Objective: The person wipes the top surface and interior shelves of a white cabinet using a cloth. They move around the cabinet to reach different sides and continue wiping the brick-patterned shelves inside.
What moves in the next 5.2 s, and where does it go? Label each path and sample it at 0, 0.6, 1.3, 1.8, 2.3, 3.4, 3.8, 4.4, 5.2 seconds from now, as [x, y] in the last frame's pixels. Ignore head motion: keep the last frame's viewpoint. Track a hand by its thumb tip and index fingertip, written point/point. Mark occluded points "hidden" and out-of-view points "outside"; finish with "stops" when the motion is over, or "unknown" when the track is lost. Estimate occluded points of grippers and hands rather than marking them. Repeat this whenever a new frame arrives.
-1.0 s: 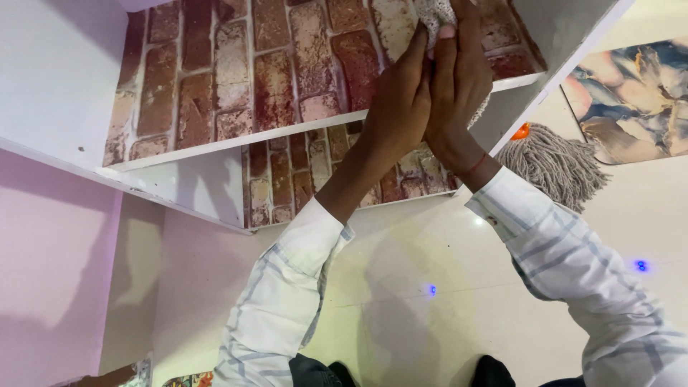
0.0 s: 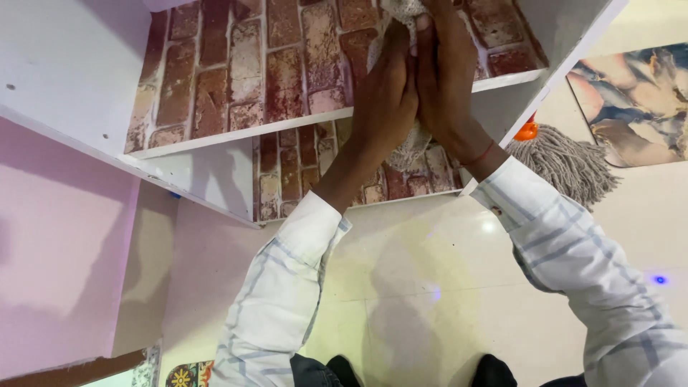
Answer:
off-white woven cloth: [411, 70] [448, 56] [435, 79] [425, 76] [426, 76] [430, 64] [424, 53] [365, 79] [428, 79]
left hand: [411, 58]/[403, 17] [466, 52]/[459, 12] [430, 51]/[432, 45] [377, 64]/[376, 42] [416, 62]/[415, 20] [390, 95]/[417, 37] [397, 40]/[408, 17] [368, 112]/[353, 100] [420, 101]/[424, 101]
right hand: [426, 19]/outside [489, 29]/outside [445, 26]/outside [444, 46]/outside [437, 54]/[433, 24] [459, 48]/[438, 9] [450, 39]/[435, 1] [379, 108]/[375, 56] [448, 93]/[451, 59]

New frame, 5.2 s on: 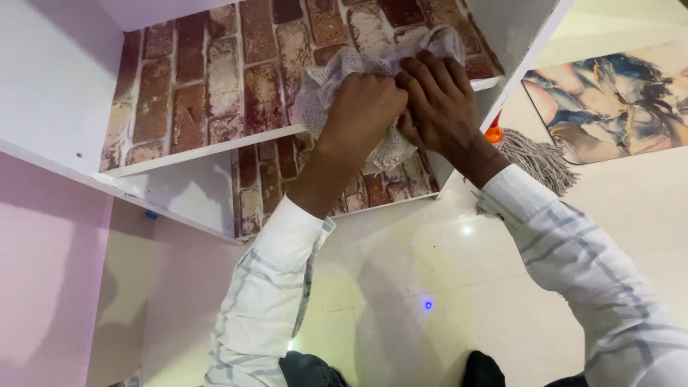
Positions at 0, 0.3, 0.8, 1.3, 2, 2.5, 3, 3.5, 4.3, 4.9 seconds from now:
off-white woven cloth: [385, 91] [408, 94] [380, 97] [286, 111] [126, 177] [117, 176] [203, 144] [287, 114] [361, 58] [522, 139]
left hand: [380, 112]/[383, 112] [404, 94]/[411, 78] [370, 104]/[374, 92] [283, 133]/[276, 104] [96, 197]/[95, 162] [87, 191]/[92, 160] [188, 172]/[187, 138] [257, 136]/[259, 115] [327, 70]/[332, 5] [452, 154]/[506, 68]
right hand: [404, 104]/[403, 72] [430, 89]/[431, 65] [386, 73]/[386, 67] [278, 91]/[283, 86] [155, 201]/[117, 167] [131, 178]/[97, 156] [226, 150]/[217, 148] [300, 105]/[287, 99] [380, 30]/outside [588, 139]/[551, 33]

